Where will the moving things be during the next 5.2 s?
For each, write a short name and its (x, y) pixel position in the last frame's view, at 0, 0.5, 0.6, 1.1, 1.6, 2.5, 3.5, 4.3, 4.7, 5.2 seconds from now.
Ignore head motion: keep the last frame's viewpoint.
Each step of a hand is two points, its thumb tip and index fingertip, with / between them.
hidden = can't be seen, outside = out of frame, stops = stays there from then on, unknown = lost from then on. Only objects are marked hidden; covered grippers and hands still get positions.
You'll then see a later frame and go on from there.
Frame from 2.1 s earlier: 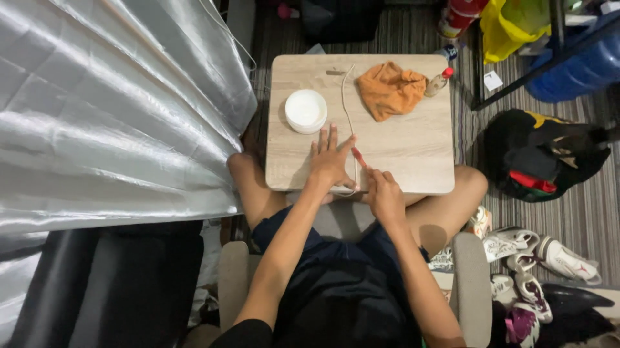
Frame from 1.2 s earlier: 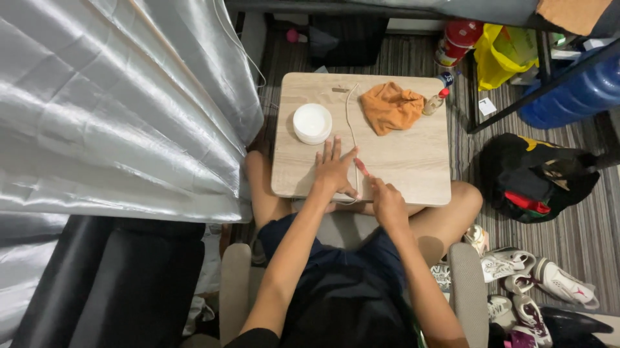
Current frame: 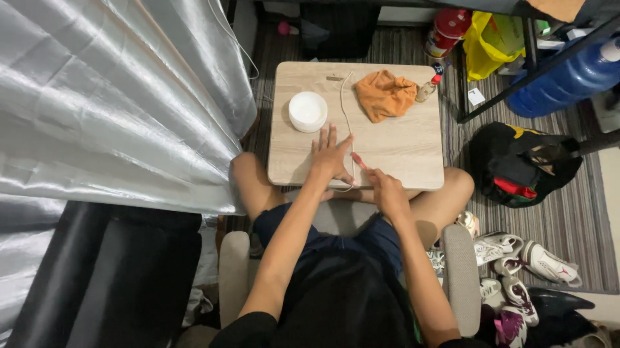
red toothbrush: (363, 166) (366, 153) (366, 157) (367, 156) (366, 153) (367, 160) (368, 159) (368, 162) (369, 175) (370, 179)
right hand: (373, 178)/(369, 174) (380, 164)/(376, 161) (380, 167)/(377, 165) (381, 166)/(377, 164) (382, 163)/(377, 160) (382, 167)/(378, 166) (381, 166)/(379, 165) (381, 169)/(381, 169) (384, 179)/(382, 179) (385, 184)/(382, 183)

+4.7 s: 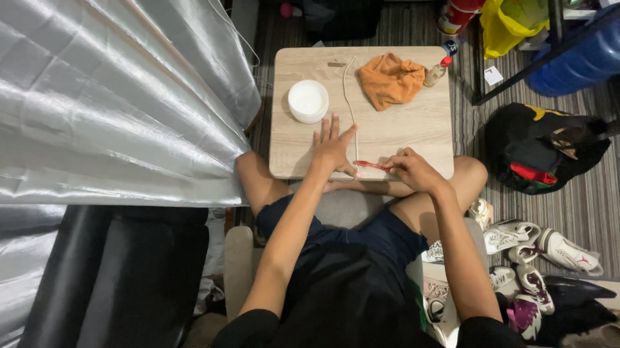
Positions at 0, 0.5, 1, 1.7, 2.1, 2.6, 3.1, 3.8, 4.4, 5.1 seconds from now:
red toothbrush: (373, 165) (374, 169) (373, 168) (374, 165) (373, 168) (372, 161) (370, 152) (370, 148) stops
right hand: (389, 169)/(387, 169) (390, 174)/(387, 174) (389, 174)/(388, 175) (391, 170)/(390, 173) (392, 171)/(390, 173) (393, 168)/(387, 169) (388, 161)/(384, 160) (389, 159)/(385, 158) (389, 156)/(383, 157) (387, 157)/(380, 154)

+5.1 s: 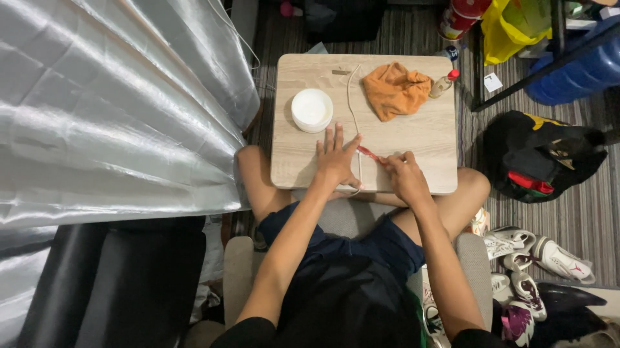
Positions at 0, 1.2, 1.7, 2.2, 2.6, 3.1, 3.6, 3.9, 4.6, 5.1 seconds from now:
red toothbrush: (373, 157) (373, 169) (370, 182) (369, 174) (367, 169) (367, 179) (370, 173) (370, 175) (368, 176) (370, 188)
right hand: (392, 169)/(384, 166) (390, 184)/(381, 175) (387, 194)/(384, 191) (387, 191)/(378, 181) (384, 188)/(378, 178) (377, 198)/(374, 188) (377, 193)/(375, 182) (377, 195)/(375, 184) (376, 194)/(374, 183) (377, 206)/(376, 195)

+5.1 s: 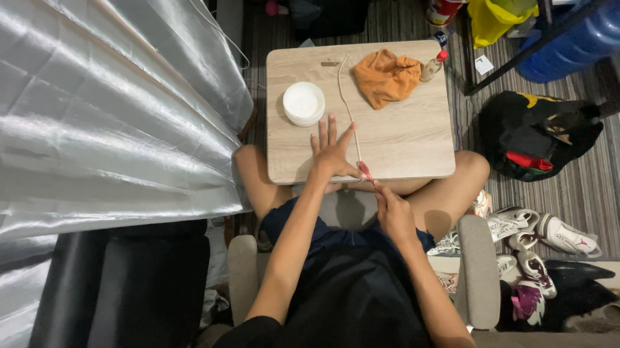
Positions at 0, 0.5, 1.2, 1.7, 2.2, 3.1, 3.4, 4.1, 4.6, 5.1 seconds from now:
red toothbrush: (369, 177) (364, 160) (364, 159) (366, 174) (362, 158) (363, 165) (364, 172) (365, 176) (364, 169) (363, 157)
right hand: (378, 195)/(375, 184) (375, 180)/(371, 170) (375, 177)/(370, 168) (377, 191)/(373, 180) (372, 176)/(368, 169) (374, 183)/(369, 173) (376, 190)/(371, 179) (375, 192)/(372, 185) (375, 185)/(372, 175) (372, 174)/(368, 166)

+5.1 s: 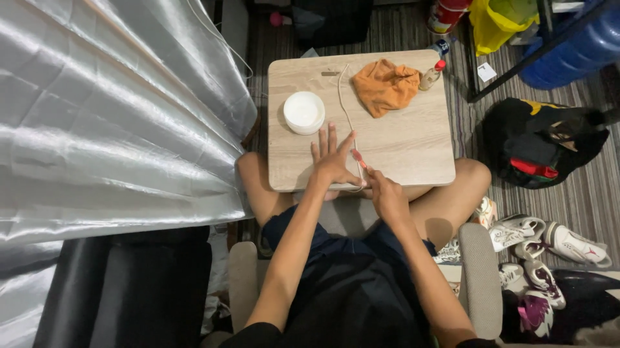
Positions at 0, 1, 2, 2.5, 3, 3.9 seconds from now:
red toothbrush: (362, 163) (369, 178) (365, 169) (362, 156) (361, 165) (364, 170)
right hand: (372, 181)/(368, 172) (376, 198)/(373, 186) (371, 187)/(372, 181) (368, 175)/(367, 168) (369, 180)/(367, 175) (371, 189)/(369, 179)

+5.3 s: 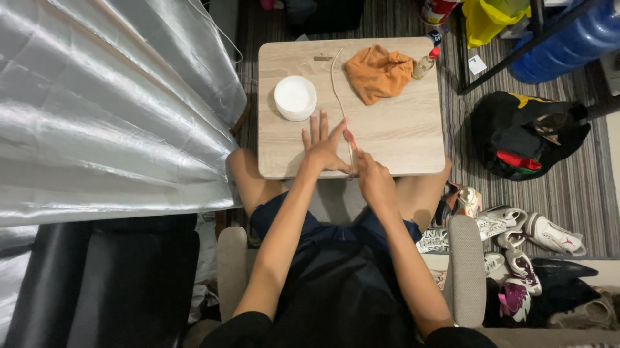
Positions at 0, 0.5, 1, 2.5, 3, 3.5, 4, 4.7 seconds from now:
red toothbrush: (353, 144) (357, 152) (359, 164) (363, 161) (363, 160) (362, 144) (362, 153) (364, 159)
right hand: (361, 164)/(359, 158) (369, 167)/(364, 160) (370, 179)/(366, 171) (386, 175)/(374, 168) (382, 168)/(376, 169) (383, 155)/(373, 154) (382, 160)/(373, 159) (381, 167)/(377, 166)

